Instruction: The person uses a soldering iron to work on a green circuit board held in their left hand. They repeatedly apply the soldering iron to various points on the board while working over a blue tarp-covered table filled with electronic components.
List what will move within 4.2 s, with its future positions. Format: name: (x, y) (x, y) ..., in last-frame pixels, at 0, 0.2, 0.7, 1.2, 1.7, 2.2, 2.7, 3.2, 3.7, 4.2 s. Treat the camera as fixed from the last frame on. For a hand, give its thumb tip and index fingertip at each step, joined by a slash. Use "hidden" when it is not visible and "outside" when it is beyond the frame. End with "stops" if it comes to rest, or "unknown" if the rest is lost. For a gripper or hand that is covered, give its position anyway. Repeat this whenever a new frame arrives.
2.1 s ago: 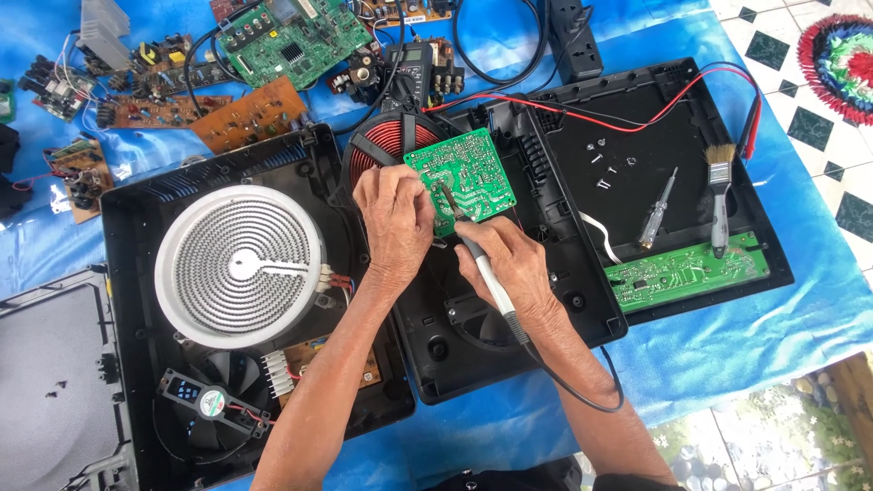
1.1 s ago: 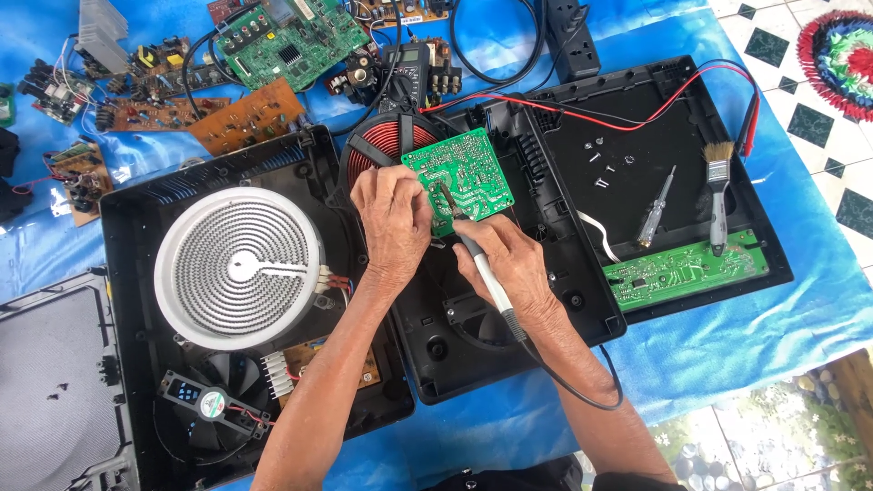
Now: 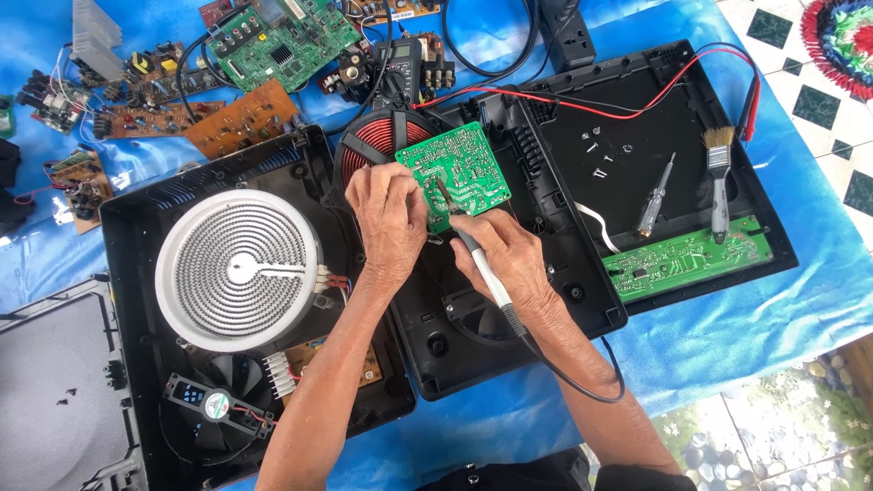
soldering iron with white and grey handle: (484, 269) (484, 270) (484, 269) (484, 270) (484, 269) (483, 271) (485, 270) (491, 266) (569, 243) (582, 247)
left hand: (412, 189)/(410, 200) (414, 189)/(411, 200) (413, 189)/(410, 200) (413, 190)/(410, 201) (412, 189)/(409, 201) (414, 190)/(410, 201) (414, 189)/(411, 201) (413, 190)/(410, 200) (419, 190)/(417, 200) (455, 204)/(451, 210)
right hand: (457, 239)/(451, 222) (456, 238)/(449, 221) (458, 238)/(452, 221) (457, 239)/(449, 222) (457, 239)/(449, 221) (454, 240)/(447, 222) (455, 239)/(449, 221) (461, 236)/(457, 218) (521, 213)/(531, 194) (539, 220)/(547, 206)

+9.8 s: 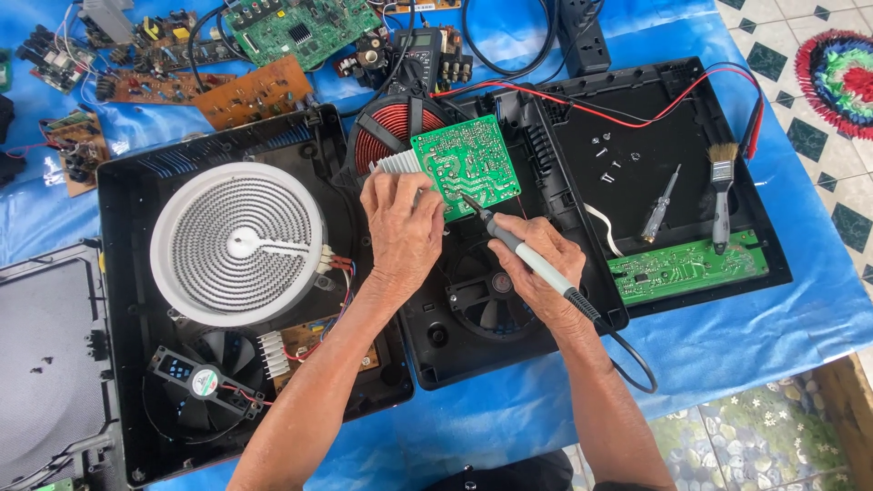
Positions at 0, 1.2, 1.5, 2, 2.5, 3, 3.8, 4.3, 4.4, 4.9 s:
left hand: (440, 201)/(435, 206) (440, 200)/(433, 206) (437, 201)/(433, 207) (437, 204)/(434, 210) (438, 202)/(434, 210) (439, 208)/(434, 216) (442, 214)/(436, 221) stops

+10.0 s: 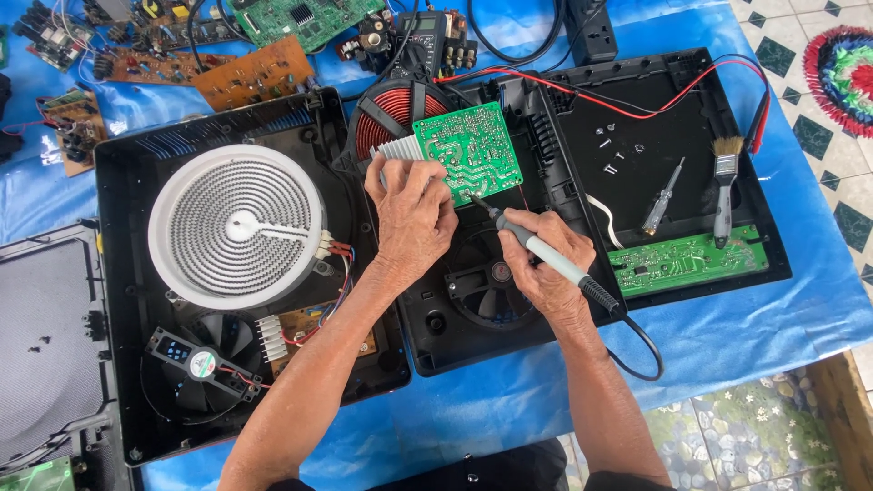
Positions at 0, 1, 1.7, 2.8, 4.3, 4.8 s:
soldering iron with white and grey handle: (546, 252) (547, 252) (547, 252) (592, 235) (573, 235) (572, 235)
left hand: (442, 203)/(437, 211) (442, 202)/(437, 211) (444, 200)/(438, 208) (474, 189)/(470, 194) (469, 198)/(468, 203) (469, 197)/(468, 202)
right hand: (505, 224)/(511, 219) (507, 224)/(512, 217) (507, 224)/(511, 217) (555, 201)/(557, 195) (537, 207)/(539, 200) (537, 206)/(539, 202)

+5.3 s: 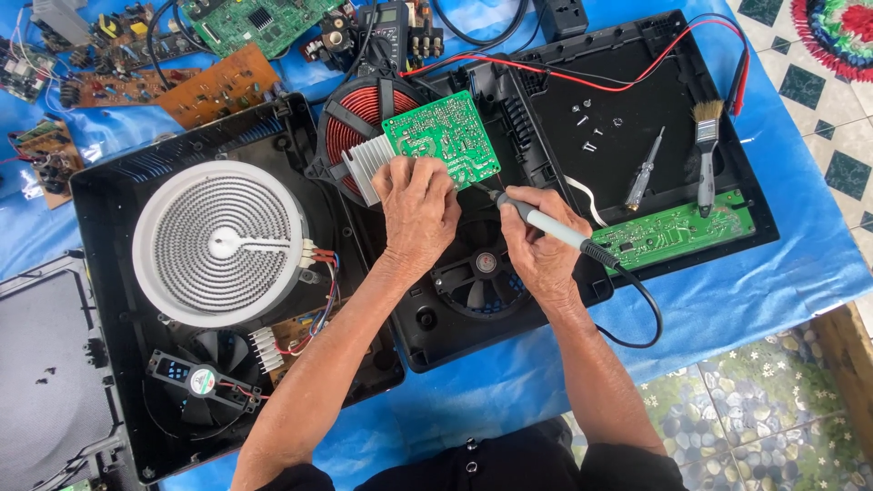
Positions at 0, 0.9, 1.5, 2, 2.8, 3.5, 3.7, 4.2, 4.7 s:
soldering iron with white and grey handle: (547, 224) (535, 229) (532, 228) (534, 228) (540, 225) (553, 220) (571, 219) (564, 214) (553, 217)
left hand: (445, 192)/(442, 198) (427, 192)/(433, 203) (426, 192)/(432, 202) (426, 188)/(434, 199) (439, 182)/(437, 193) (439, 183)/(438, 192) (443, 173)/(441, 184) (459, 174)/(456, 180) (449, 182)/(449, 188)
right hand: (509, 198)/(511, 193) (496, 204)/(500, 198) (492, 204)/(497, 196) (495, 202)/(500, 195) (499, 199)/(507, 192) (515, 191)/(519, 183) (532, 189)/(536, 177) (528, 186)/(531, 177) (516, 191)/(518, 184)

